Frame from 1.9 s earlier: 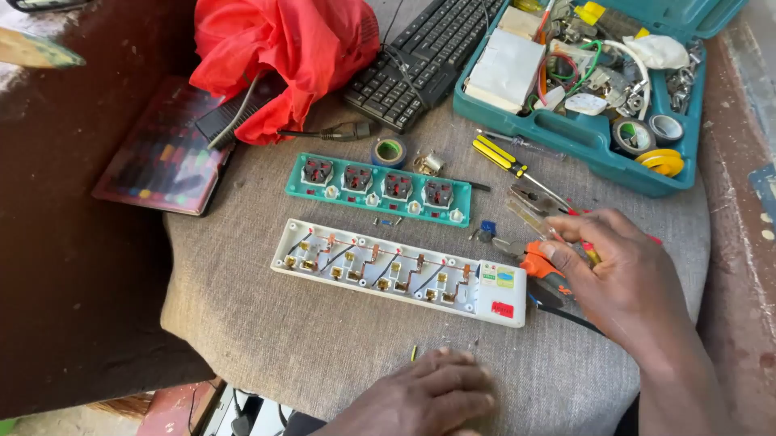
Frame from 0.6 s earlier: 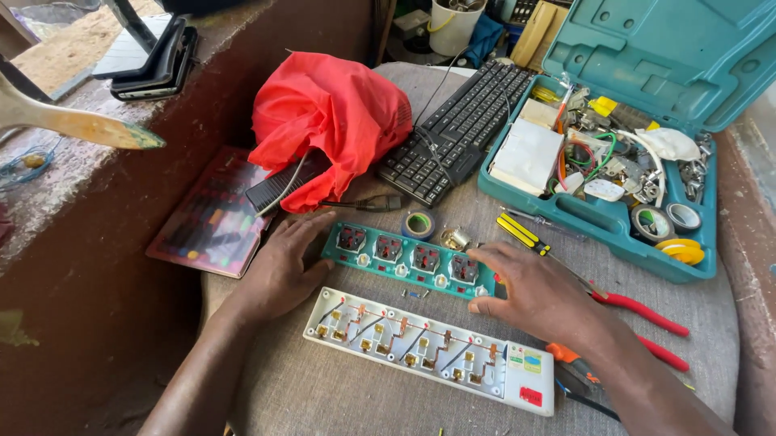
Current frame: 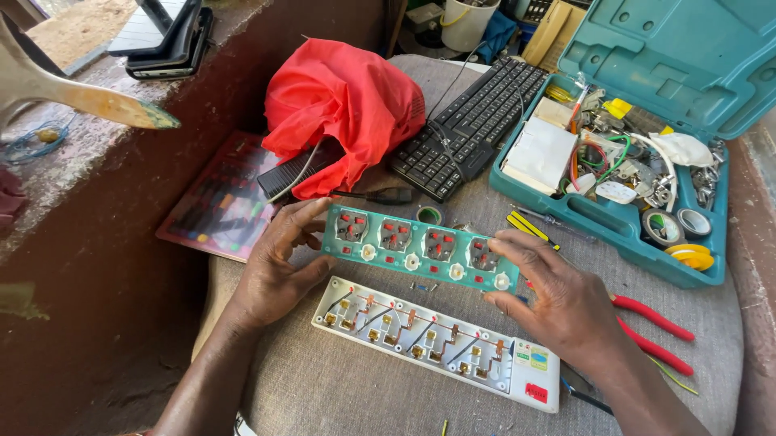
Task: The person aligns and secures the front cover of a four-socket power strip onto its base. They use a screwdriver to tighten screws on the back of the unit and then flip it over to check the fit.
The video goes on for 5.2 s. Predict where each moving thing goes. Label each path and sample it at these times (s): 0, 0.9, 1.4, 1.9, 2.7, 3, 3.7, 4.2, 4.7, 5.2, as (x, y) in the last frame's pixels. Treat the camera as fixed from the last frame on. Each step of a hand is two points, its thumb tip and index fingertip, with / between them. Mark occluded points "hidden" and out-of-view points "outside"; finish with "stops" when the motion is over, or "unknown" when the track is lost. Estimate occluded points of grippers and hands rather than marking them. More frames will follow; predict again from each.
teal four-socket front cover: (420, 248) (424, 381) (407, 416) (404, 418) (400, 411) (400, 415) (402, 406) (402, 403) (405, 383) (409, 358)
yellow screwdriver with red cap: hidden outside outside outside outside outside outside outside outside (587, 423)
left hand: (333, 259)/(326, 202) (294, 393)/(303, 322) (286, 420)/(297, 360) (285, 415)/(302, 361) (301, 418)/(306, 369) (300, 419)/(306, 372) (299, 411)/(304, 367) (296, 388)/(298, 370) (293, 360)/(296, 336) (296, 335)/(298, 313)
right hand: (491, 300)/(492, 242) outside/(523, 384) outside/(511, 424) outside/(500, 431) outside/(488, 433) outside outside outside outside/(531, 428) (525, 411)/(532, 393)

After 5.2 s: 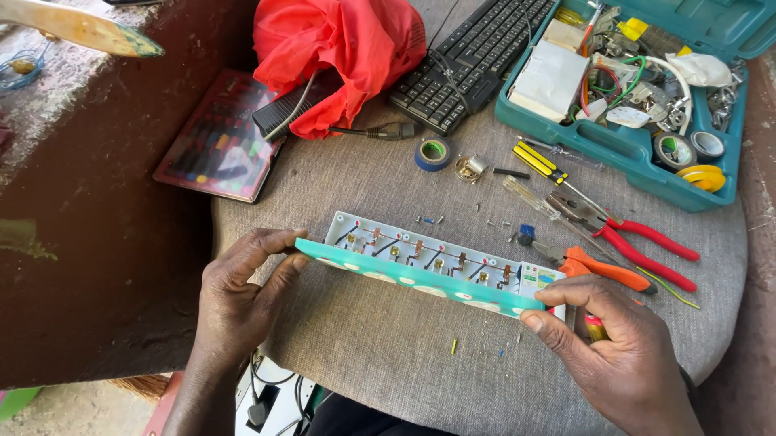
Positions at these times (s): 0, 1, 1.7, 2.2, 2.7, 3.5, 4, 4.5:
teal four-socket front cover: (418, 277) (418, 250) (419, 221) (421, 211) (424, 200) (429, 191) (433, 193) (425, 228)
yellow screwdriver with red cap: (594, 327) (581, 262) (572, 214) (571, 199) (557, 186) (562, 175) (568, 177) (569, 218)
left hand: (305, 259)/(306, 238) (313, 226)/(316, 213) (319, 199)/(324, 189) (326, 188)/(335, 180) (335, 174)/(337, 162) (340, 163)/(341, 149) (341, 166)/(342, 148) (332, 199)/(337, 181)
right hand: (533, 321)/(540, 305) (525, 264)/(532, 258) (520, 220)/(522, 218) (519, 207)/(527, 207) (514, 199)/(516, 192) (523, 188)/(523, 181) (527, 190)/(528, 181) (523, 230)/(525, 227)

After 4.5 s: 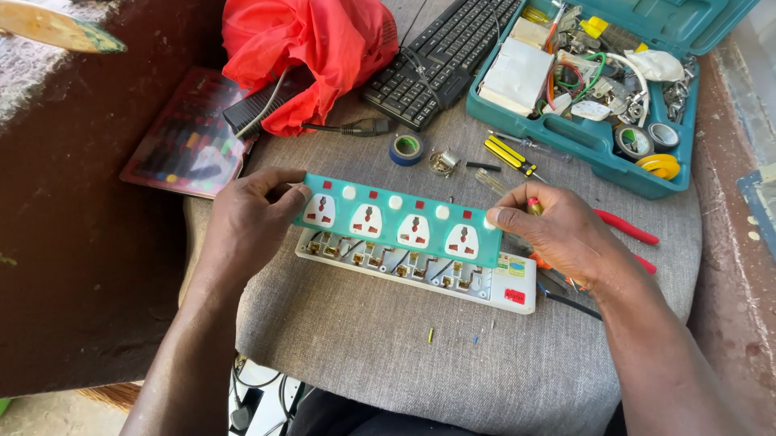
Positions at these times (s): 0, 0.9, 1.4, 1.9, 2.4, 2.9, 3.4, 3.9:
teal four-socket front cover: (398, 220) (396, 246) (396, 244) (395, 242) (397, 246) stops
yellow screwdriver with red cap: (533, 207) (529, 238) (525, 241) (519, 258) (521, 263) (521, 266) stops
left hand: (304, 194)/(309, 177) (300, 213)/(307, 195) (303, 216)/(307, 199) (297, 213)/(307, 202) (299, 213)/(307, 202) (304, 218)/(310, 208) stops
right hand: (491, 220)/(494, 217) (488, 254)/(486, 248) (484, 259)/(484, 250) (473, 300)/(481, 228) (471, 301)/(477, 233) stops

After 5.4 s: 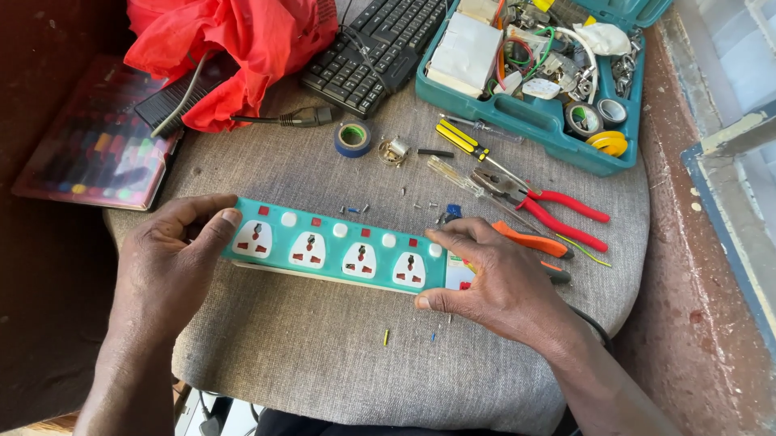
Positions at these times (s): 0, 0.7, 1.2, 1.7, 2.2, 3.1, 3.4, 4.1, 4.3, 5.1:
left hand: (232, 215)/(239, 201) (247, 224)/(245, 208) (250, 228)/(247, 214) (245, 230)/(246, 212) (260, 278)/(266, 200) (259, 272)/(260, 190) (259, 274)/(262, 194) (271, 279)/(264, 207) (272, 264)/(263, 209) (284, 261)/(293, 223)

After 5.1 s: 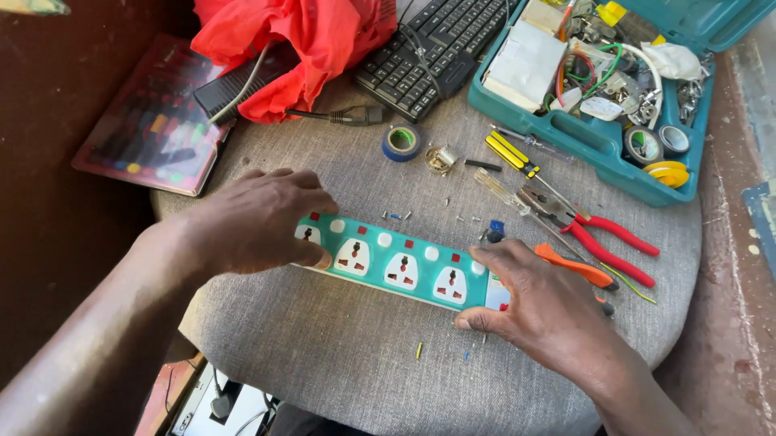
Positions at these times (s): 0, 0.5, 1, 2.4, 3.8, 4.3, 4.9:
teal four-socket front cover: (388, 260) (388, 262) (389, 262) (392, 319) hidden hidden hidden
white power strip base: (400, 294) (404, 296) (409, 294) (407, 294) (394, 311) stops
yellow screwdriver with red cap: hidden hidden hidden hidden (498, 256) (508, 290) (522, 335)
left hand: (324, 264)/(335, 224) (361, 277)/(332, 200) (364, 274)/(368, 220) (336, 277)/(338, 281) (388, 322)/(408, 301) (398, 335)/(406, 299) (425, 320)/(410, 299)
right hand: (456, 322)/(467, 252) (457, 320)/(471, 249) (455, 326)/(471, 257) (456, 333)/(465, 316) (463, 244)/(451, 231) (416, 222)/(412, 221) (480, 338)/(483, 345)

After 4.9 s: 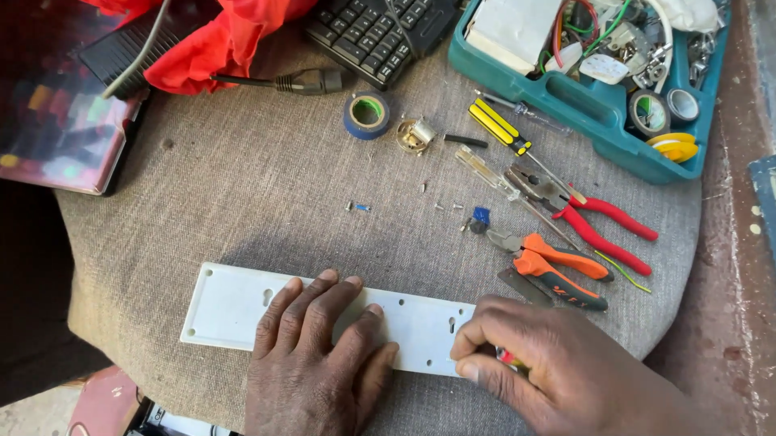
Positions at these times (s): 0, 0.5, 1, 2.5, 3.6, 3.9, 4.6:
yellow screwdriver with red cap: (510, 360) (473, 368) (443, 302) (453, 278) (412, 293) (406, 294) hidden
left hand: (395, 341)/(378, 316) (400, 344)/(374, 316) (399, 344)/(349, 280) (398, 341)/(369, 309) (398, 342)/(369, 305) stops
right hand: (461, 367)/(464, 369) (437, 378)/(443, 372) (415, 312)/(423, 312) (441, 299)/(425, 259) (399, 312)/(407, 270) (404, 310)/(413, 276) (395, 311)/(384, 293)

